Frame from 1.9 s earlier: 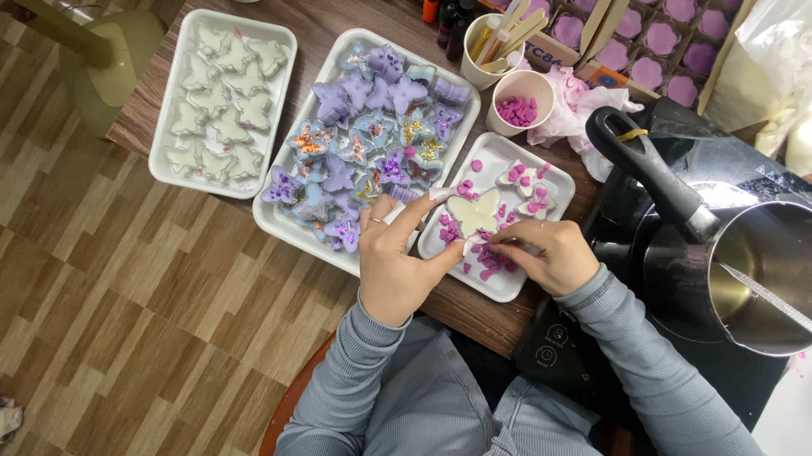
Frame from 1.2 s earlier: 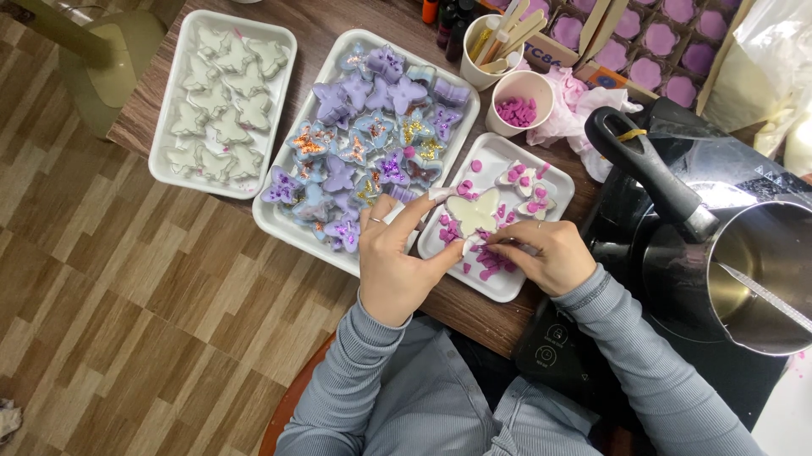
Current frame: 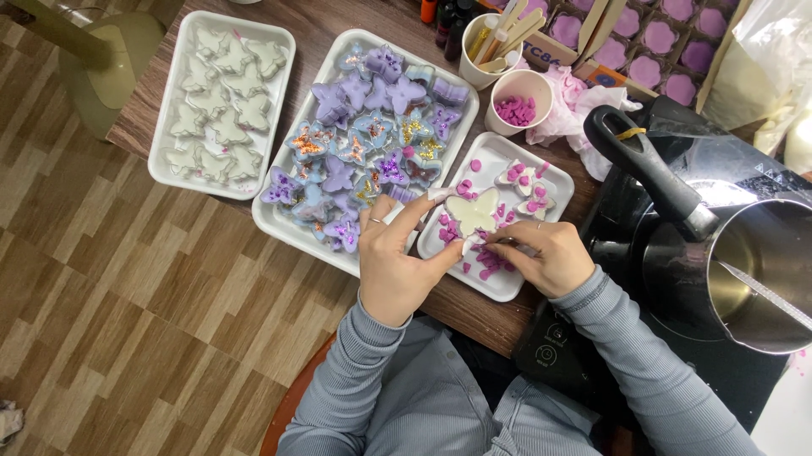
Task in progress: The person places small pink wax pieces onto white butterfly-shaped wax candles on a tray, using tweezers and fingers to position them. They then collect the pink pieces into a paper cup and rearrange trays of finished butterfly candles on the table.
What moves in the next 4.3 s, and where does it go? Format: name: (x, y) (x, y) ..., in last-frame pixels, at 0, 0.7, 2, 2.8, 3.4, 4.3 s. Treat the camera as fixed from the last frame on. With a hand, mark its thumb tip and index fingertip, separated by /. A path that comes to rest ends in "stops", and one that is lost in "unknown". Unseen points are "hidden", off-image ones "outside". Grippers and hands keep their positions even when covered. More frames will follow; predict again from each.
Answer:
metal tweezers: (510, 241) (506, 236) (506, 241) (551, 225) (535, 220) (520, 209)
right hand: (497, 250)/(492, 238) (486, 242)/(497, 227) (483, 249)/(497, 240) (541, 227)/(541, 214) (524, 224)/(525, 211) (501, 212)/(504, 199)

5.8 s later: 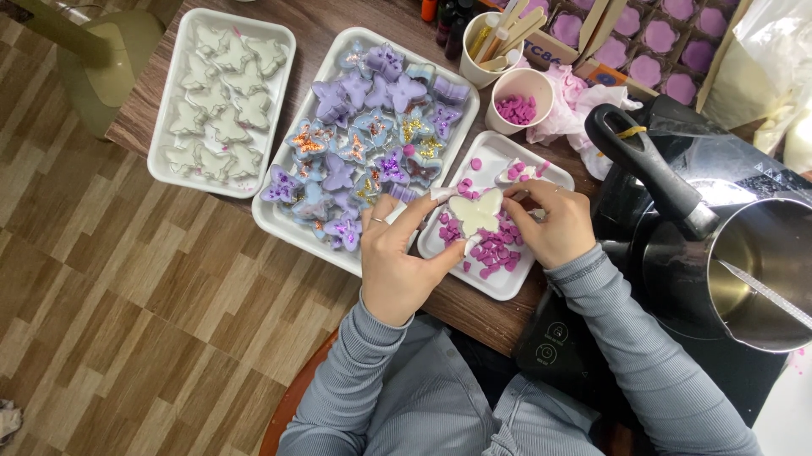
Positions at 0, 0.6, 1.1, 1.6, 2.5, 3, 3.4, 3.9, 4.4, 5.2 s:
white butterfly wax candle: (476, 212) (475, 213) (483, 215) (496, 223) stops
metal tweezers: (523, 199) (540, 197) (600, 213) (548, 220) (554, 223) (551, 228) (547, 224) (548, 224) (573, 220) (525, 229)
small pink wax piece: hidden hidden (524, 206) (486, 215) stops
left hand: (465, 245)/(449, 194) (462, 245)/(448, 195) (470, 248)/(456, 197) (481, 253)/(466, 202) stops
right hand: (504, 204)/(507, 190) (524, 198)/(528, 190) (606, 200)/(613, 192) (545, 217)/(548, 204) (552, 219)/(560, 207) (549, 223)/(552, 210) (546, 223)/(551, 213) (546, 223)/(551, 213) (566, 214)/(573, 204) (533, 233)/(537, 225)

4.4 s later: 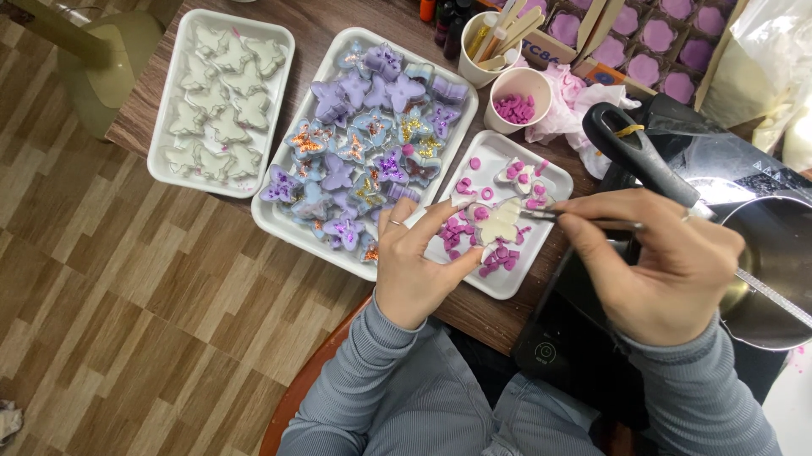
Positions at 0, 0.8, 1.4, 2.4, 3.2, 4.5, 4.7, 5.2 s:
white butterfly wax candle: (495, 222) (495, 223) (496, 225) (496, 225) (484, 214) stops
metal tweezers: (571, 219) (523, 229) (519, 232) (525, 230) (542, 231) (511, 238) (520, 239) (588, 234)
left hand: (479, 251)/(462, 204) (480, 252)/(465, 202) (478, 254)/(457, 207) (481, 254)/(465, 205) (470, 246)/(454, 194) stops
right hand: (564, 214)/(571, 203) (531, 232)/(535, 225) (522, 236)/(528, 230) (535, 233)/(540, 227) (532, 228)/(535, 218) (499, 250)/(504, 235) (508, 248)/(506, 235) (589, 227)/(598, 219)

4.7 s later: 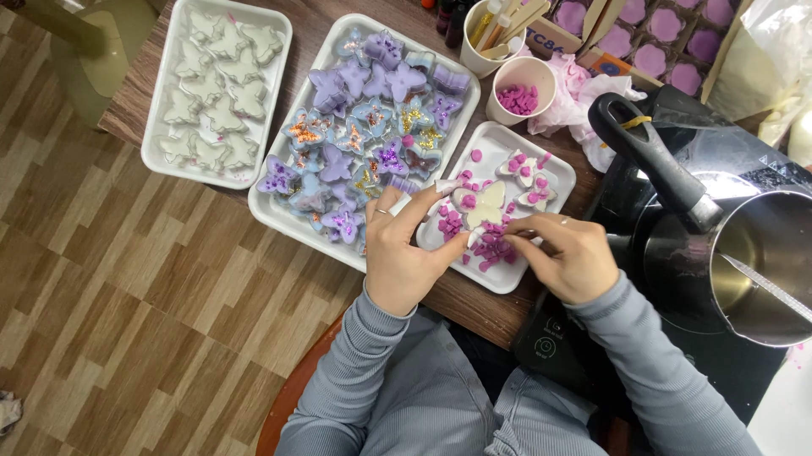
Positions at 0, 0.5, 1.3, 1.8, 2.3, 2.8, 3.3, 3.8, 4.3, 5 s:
metal tweezers: (523, 234) (594, 231) (562, 230) (566, 230) (574, 225) (569, 226) (569, 227) (566, 232) (565, 216) (511, 227)
small pink wax piece: hidden (528, 217) (507, 220) (508, 219) (508, 218) (506, 220) (505, 220) (506, 220) (496, 213) (495, 211)
right hand: (510, 243)/(508, 230) (595, 223)/(604, 215) (558, 228)/(565, 218) (565, 228)/(572, 218) (574, 220)/(584, 210) (574, 221)/(581, 214) (571, 224)/(580, 217) (567, 231)/(573, 222) (561, 216)/(567, 204) (497, 235)/(506, 221)

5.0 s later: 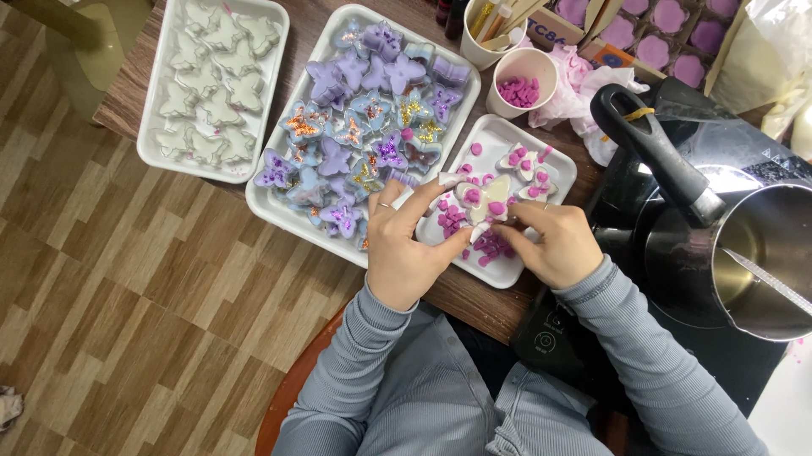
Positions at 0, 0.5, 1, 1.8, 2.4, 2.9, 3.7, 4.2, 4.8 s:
metal tweezers: (511, 224) (502, 225) (518, 195) (519, 192) (522, 189) (509, 223) (557, 200) (555, 196) (513, 203)
right hand: (498, 232)/(506, 218) (490, 226)/(488, 209) (505, 205)/(507, 188) (505, 199)/(508, 182) (509, 199)/(511, 186) (493, 225)/(495, 208) (549, 201)/(553, 191) (550, 194)/(555, 184) (500, 207)/(505, 191)

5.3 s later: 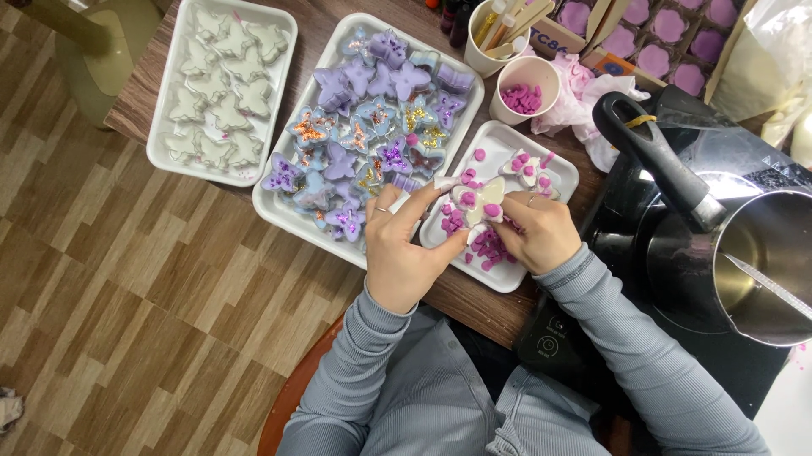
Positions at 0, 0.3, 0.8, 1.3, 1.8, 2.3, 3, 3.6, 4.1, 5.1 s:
metal tweezers: (510, 220) (511, 216) (510, 213) (513, 209) (512, 213) (532, 203) (572, 202) stops
right hand: (495, 223)/(493, 206) (502, 220)/(499, 201) (492, 216)/(494, 201) (498, 215)/(502, 201) (498, 219)/(497, 205) (517, 207)/(518, 195) (572, 203)/(579, 191) (562, 204)/(567, 193) (572, 201)/(581, 191) (571, 208)/(582, 198)

